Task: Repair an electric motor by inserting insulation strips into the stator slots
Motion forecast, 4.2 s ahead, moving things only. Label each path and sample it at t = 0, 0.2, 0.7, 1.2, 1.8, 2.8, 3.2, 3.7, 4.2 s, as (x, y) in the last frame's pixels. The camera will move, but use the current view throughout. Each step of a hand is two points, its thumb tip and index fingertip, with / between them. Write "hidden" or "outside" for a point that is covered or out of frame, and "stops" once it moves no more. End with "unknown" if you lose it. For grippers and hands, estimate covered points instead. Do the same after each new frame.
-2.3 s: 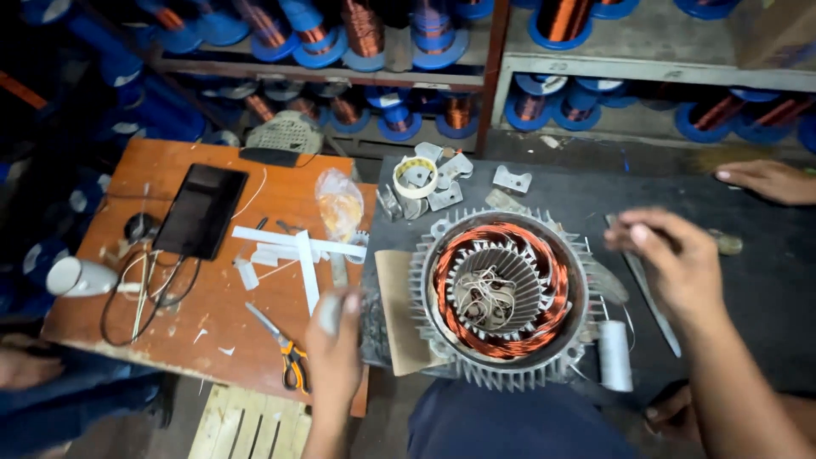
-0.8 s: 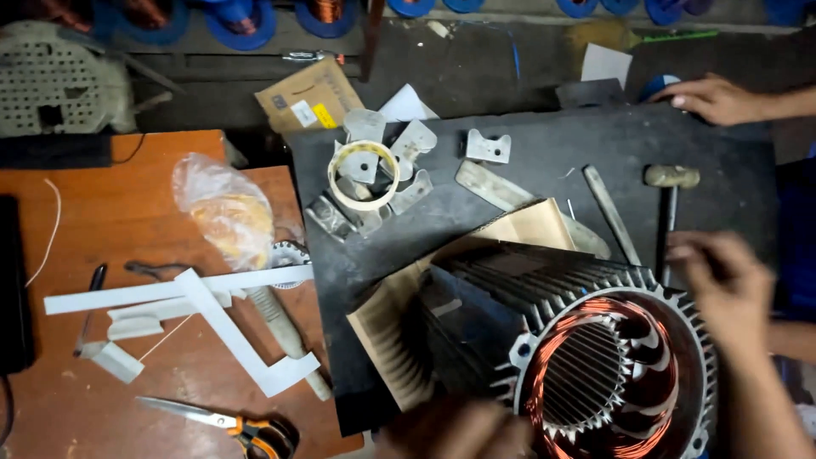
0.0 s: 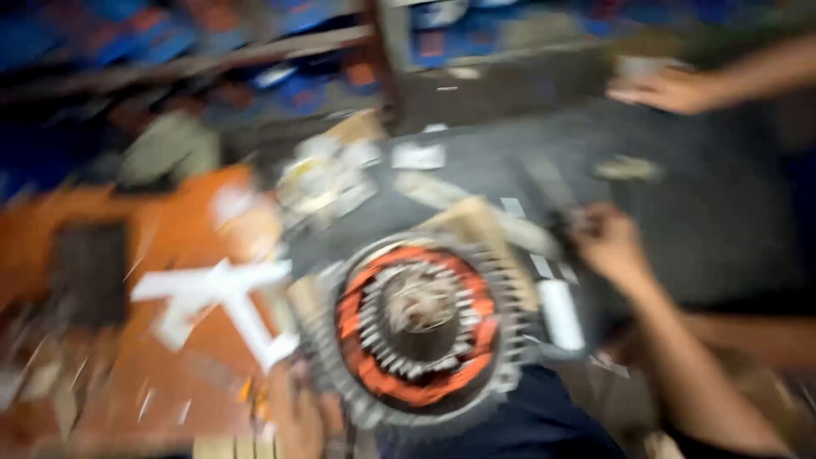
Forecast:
long flat metal file: (551, 191) (585, 258) (352, 291) (339, 272) (261, 280) (620, 220) (551, 203) (558, 214) (558, 214)
bunch of white insulation papers: hidden (308, 421) (324, 346) (336, 330) hidden (337, 378) (271, 435) (332, 407) (224, 391)
curved white insulation piece: hidden hidden hidden hidden hidden hidden hidden (381, 402) (422, 294)
left hand: (301, 370)/(297, 352) (313, 398)/(324, 382) (317, 306)/(316, 294) (327, 289)/(325, 279) (339, 315)/(328, 277) (328, 383)/(316, 337) (277, 442)/(319, 406) (378, 395)/(369, 381) (235, 386)/(241, 352)
right hand: (573, 231)/(583, 218) (601, 204)/(601, 197) (379, 351)/(441, 368) (356, 350)/(418, 361) (260, 364)/(353, 361) (616, 127)/(594, 112) (577, 239)/(571, 210) (390, 410)/(388, 384) (433, 294)/(410, 275)

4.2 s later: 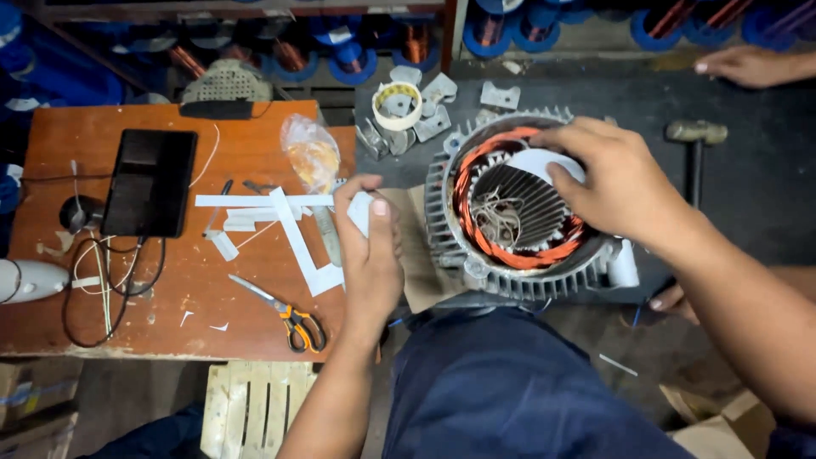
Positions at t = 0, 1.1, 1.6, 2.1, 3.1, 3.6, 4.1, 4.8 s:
bunch of white insulation papers: (361, 213) (467, 172) hidden hidden (478, 164) (480, 161) hidden hidden
left hand: (377, 203)/(376, 184) (478, 172)/(470, 156) (483, 154)/(484, 150) (476, 157)/(488, 146) (473, 173)/(473, 150) (472, 169)/(472, 149) (475, 172)/(474, 151) (479, 168)/(472, 149)
right hand: (554, 164)/(534, 143) (521, 153)/(527, 152) (522, 156)/(525, 154) (519, 152)/(520, 146) (507, 152)/(514, 147) (506, 157)/(504, 145) (510, 155)/(516, 148) (510, 153)/(517, 151)

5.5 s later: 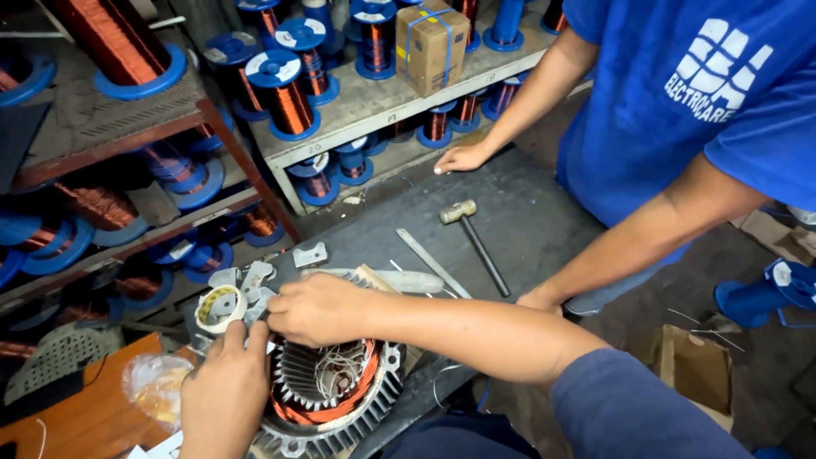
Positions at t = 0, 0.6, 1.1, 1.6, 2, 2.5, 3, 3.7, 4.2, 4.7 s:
finned motor stator with copper windings: (325, 372) (325, 372) (325, 372) (325, 372) (325, 372) (325, 372) (325, 372) (329, 354) (325, 361) (328, 364)
brown cardboard sheet: (372, 280) (372, 280) (372, 280) (372, 280) (372, 280) (372, 280) (274, 440) (277, 440) (281, 446) (268, 447)
left hand: (264, 351)/(256, 344) (273, 386)/(268, 360) (265, 345)/(252, 334) (259, 353)/(245, 340) (224, 393)/(222, 383) (280, 452)/(229, 440) (285, 448)/outside (287, 458)/outside (287, 454)/outside outside
right hand: (280, 332)/(291, 326) (285, 344)/(284, 344) (283, 330)/(286, 325) (289, 323)/(275, 323) (424, 214)/(415, 191) (530, 173)/(513, 168) (403, 315)/(381, 294) (396, 324)/(384, 301) (412, 363)/(397, 329) (457, 311)/(445, 313)

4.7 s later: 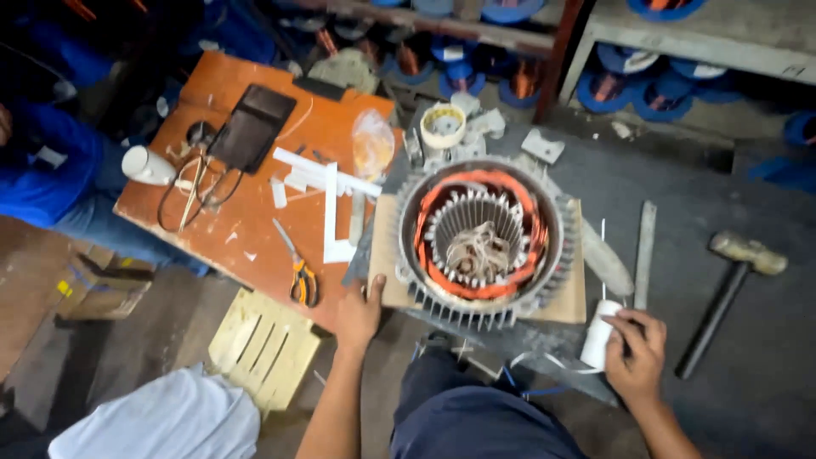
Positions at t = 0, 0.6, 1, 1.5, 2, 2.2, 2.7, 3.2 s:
left hand: (380, 277)/(367, 289) (371, 227)/(365, 226) (374, 225)/(364, 228) stops
right hand: (619, 330)/(605, 318) (645, 319)/(638, 312) (511, 296)/(502, 265) (518, 364)/(507, 279) (522, 372)/(519, 284) (513, 367)/(512, 280) (506, 361)/(506, 275) (509, 359)/(510, 279)

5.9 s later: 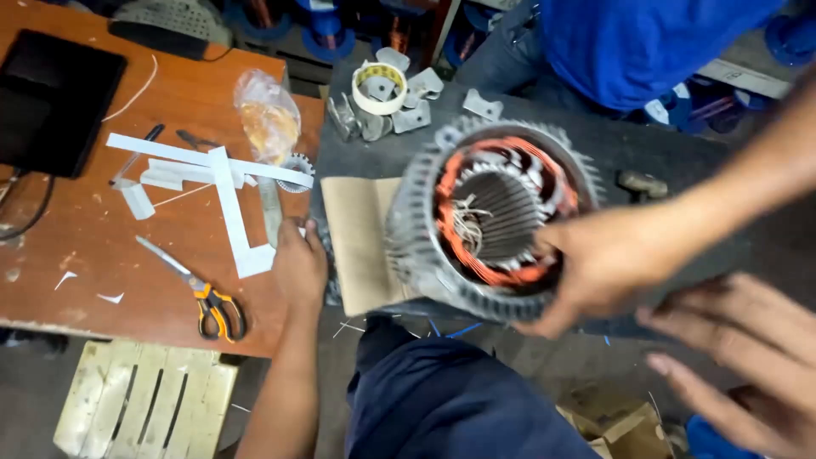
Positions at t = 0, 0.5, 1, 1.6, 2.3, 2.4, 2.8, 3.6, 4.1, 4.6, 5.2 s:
white thread spool: hidden hidden hidden hidden (586, 280) (586, 280) (586, 280) (586, 280) (583, 271) (579, 269) (575, 266)
left hand: (309, 224)/(303, 225) (312, 217)/(309, 214) (331, 195)/(331, 197) (315, 208)/(310, 212) (315, 219)/(312, 206) (322, 227)/(322, 224) (331, 310)/(323, 324) (362, 352)/(361, 355) (359, 250)/(338, 251) stops

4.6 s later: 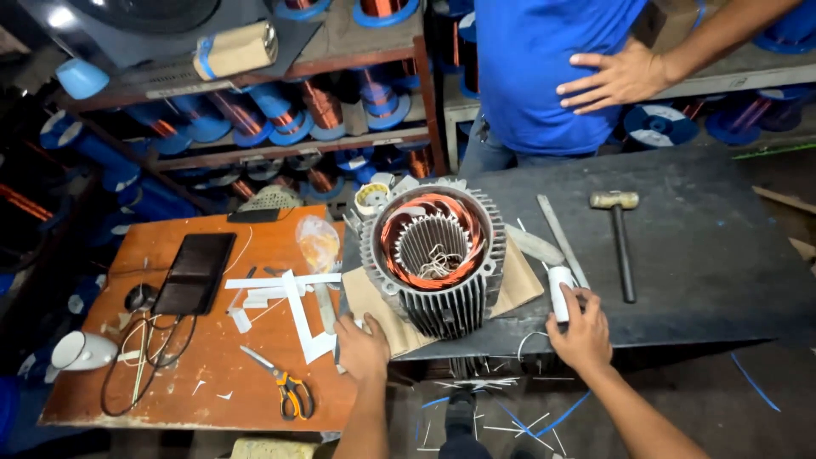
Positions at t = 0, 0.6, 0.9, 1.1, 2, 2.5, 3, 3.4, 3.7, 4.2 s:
bunch of white insulation papers: (361, 324) (360, 323) (360, 321) hidden hidden hidden hidden (363, 202) (382, 211) (386, 194)
white thread spool: (561, 292) (560, 291) (561, 290) (579, 279) (651, 245) stops
left hand: (366, 315)/(352, 317) (366, 315)/(353, 318) (367, 315)/(353, 315) (366, 315)/(352, 320) (372, 291)/(352, 289) (345, 347)/(354, 345) (344, 211)/(349, 206) (371, 198)/(371, 195) (385, 215)/(386, 204) (387, 214)/(392, 198)
right hand: (553, 317)/(563, 287) (553, 317)/(562, 284) (554, 316)/(564, 284) (582, 297)/(587, 274) (646, 273)/(671, 247) (543, 319)/(539, 298) (464, 212)/(464, 185) (466, 196)/(452, 173) (462, 195)/(450, 174) (456, 201)/(449, 184)

